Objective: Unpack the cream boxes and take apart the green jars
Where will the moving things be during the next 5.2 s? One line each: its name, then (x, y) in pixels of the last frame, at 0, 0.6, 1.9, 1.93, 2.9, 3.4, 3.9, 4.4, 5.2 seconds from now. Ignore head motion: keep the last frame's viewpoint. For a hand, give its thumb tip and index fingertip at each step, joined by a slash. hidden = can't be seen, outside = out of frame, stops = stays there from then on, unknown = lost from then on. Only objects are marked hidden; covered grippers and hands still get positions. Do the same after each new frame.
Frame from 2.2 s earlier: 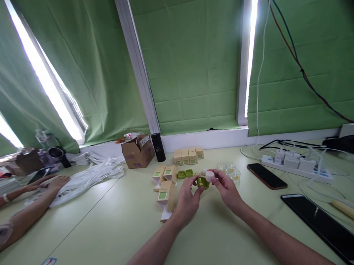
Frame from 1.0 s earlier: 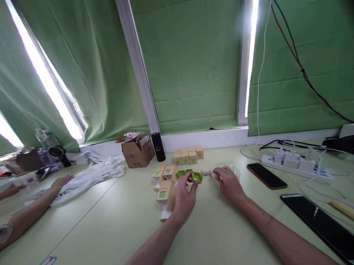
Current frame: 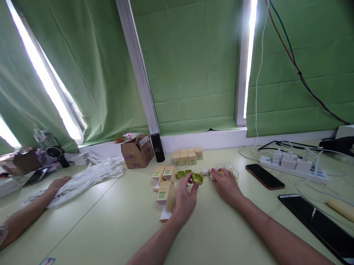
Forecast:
green square jar lid: (197, 178) (197, 179) (204, 182) (204, 182) (207, 183) (208, 184) (207, 185) (207, 187) (206, 189)
small gold lid ring: hidden hidden hidden hidden (207, 183) (203, 183) (201, 184) (201, 187) (200, 189)
left hand: (196, 182)/(194, 174) (196, 182)/(193, 173) (209, 190)/(199, 181) (209, 190)/(200, 182) (202, 184)/(199, 179) (199, 187)/(201, 180) (200, 186)/(202, 184) (200, 187)/(202, 187) (201, 189)/(201, 189)
right hand: (222, 182)/(209, 171) (222, 181)/(214, 180) (206, 188)/(206, 177) (206, 188)/(207, 177) (207, 190)/(207, 178) (207, 191)/(207, 179) (207, 191)/(205, 180) (206, 193)/(204, 181) (206, 194)/(203, 183)

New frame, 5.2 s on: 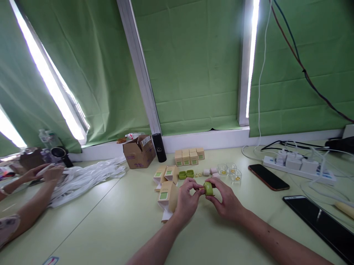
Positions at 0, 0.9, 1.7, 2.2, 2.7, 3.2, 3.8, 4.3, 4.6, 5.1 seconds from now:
green square jar lid: (209, 189) (206, 186) (206, 185) (207, 188) (207, 188) (206, 185) (204, 183) (190, 174) stops
small gold lid ring: (202, 190) hidden (206, 185) hidden hidden hidden (207, 182) (207, 176) (201, 177) (200, 178)
left hand: (203, 190)/(203, 190) (203, 187)/(201, 177) (204, 190)/(204, 179) (206, 193)/(207, 182) (206, 193)/(208, 182) (204, 191)/(205, 180) (201, 189)/(202, 178) (189, 179)/(186, 169) (186, 176)/(186, 173) (188, 173)/(188, 178)
right hand: (208, 195)/(206, 183) (207, 191)/(201, 180) (210, 189)/(204, 181) (212, 187)/(204, 187) (212, 185)/(209, 189) (213, 186)/(209, 190) (214, 187)/(208, 189) (211, 177)/(209, 180) (205, 178)/(203, 182) (206, 179)/(204, 182)

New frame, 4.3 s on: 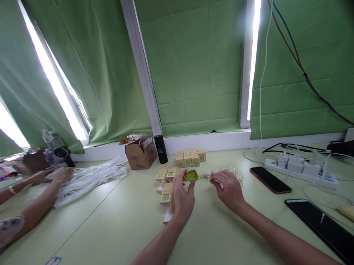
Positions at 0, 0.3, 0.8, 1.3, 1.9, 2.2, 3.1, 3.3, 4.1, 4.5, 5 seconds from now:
small gold lid ring: (209, 177) (203, 179) stops
left hand: (191, 180)/(188, 171) (188, 178)/(188, 174) (190, 175)/(190, 180) (189, 173)/(191, 180) (191, 187)/(193, 191) (189, 189)/(193, 185) (193, 192)/(196, 191) (193, 191)/(195, 190) (196, 190)/(198, 189) (197, 197)/(203, 196) (202, 196)/(203, 199)
right hand: (213, 179)/(211, 182) (206, 180)/(205, 184) (208, 180)/(205, 184) (210, 200)/(208, 205) (209, 200)/(208, 206) (209, 200)/(208, 206) (209, 200)/(207, 205) (209, 200)/(207, 205) (210, 199)/(207, 204) (212, 167)/(208, 166) (207, 158)/(202, 149)

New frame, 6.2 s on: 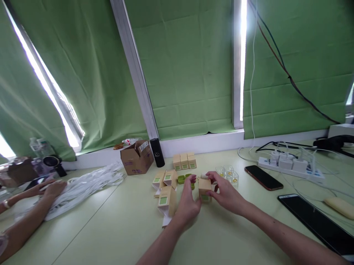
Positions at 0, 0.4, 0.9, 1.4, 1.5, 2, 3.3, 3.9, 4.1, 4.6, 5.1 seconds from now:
left hand: (199, 198)/(196, 177) (200, 201)/(199, 180) (194, 202)/(196, 181) (202, 202)/(199, 180) (203, 202)/(199, 181) (206, 198)/(200, 184) (202, 197)/(207, 198) (203, 198)/(206, 195) (204, 198)/(206, 194) (205, 199)/(203, 187) (206, 199)/(207, 186)
right hand: (209, 190)/(205, 177) (214, 200)/(208, 183) (218, 191)/(215, 189) (218, 192)/(211, 191) (219, 192)/(211, 190) (217, 187)/(212, 184) (214, 200)/(208, 184) (214, 199)/(209, 184) (214, 198)/(209, 183) (218, 185)/(215, 175) (227, 180)/(222, 172)

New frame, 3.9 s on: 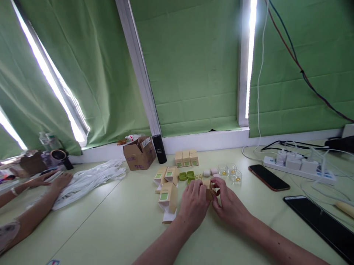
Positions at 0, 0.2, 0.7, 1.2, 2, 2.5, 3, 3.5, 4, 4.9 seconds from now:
beige cream box with green label: (209, 192) (209, 192) (208, 189) (209, 189) (207, 187) (206, 185) (207, 186) (205, 186) (200, 183) (195, 179)
cream jar with green lid: hidden hidden hidden hidden hidden (207, 185) (211, 188) (212, 185) (218, 181) (215, 191)
left hand: (204, 196)/(207, 192) (205, 195)/(207, 192) (206, 197)/(204, 185) (207, 196)/(208, 184) (205, 196)/(206, 176) (203, 193)/(203, 176) (207, 193)/(210, 180) (204, 191)/(206, 177) (199, 189)/(199, 173) (192, 176)/(189, 171)
right hand: (216, 197)/(210, 182) (215, 196)/(210, 181) (220, 183)/(217, 172) (230, 178)/(224, 170) (221, 189)/(210, 179) (219, 186)/(214, 180) (213, 187)/(213, 190) (217, 182)/(218, 185) (222, 176)/(223, 179) (216, 183)/(215, 186)

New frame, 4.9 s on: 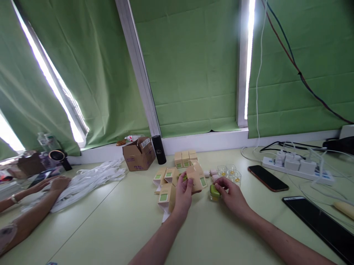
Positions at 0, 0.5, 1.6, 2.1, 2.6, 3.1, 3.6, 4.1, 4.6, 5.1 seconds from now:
beige cream box with green label: (195, 180) (198, 179) (211, 177) (211, 179) (210, 178) (210, 180) (209, 180) (211, 178) stops
left hand: (192, 177)/(189, 172) (191, 178)/(194, 176) (207, 192)/(204, 176) (206, 191)/(204, 177) (206, 191)/(203, 178) (206, 190)/(203, 179) (206, 195)/(203, 180) (205, 198)/(203, 179) (204, 192)/(202, 182) (200, 187)/(202, 182)
right hand: (215, 183)/(215, 187) (214, 186)/(213, 184) (215, 182)/(214, 181) stops

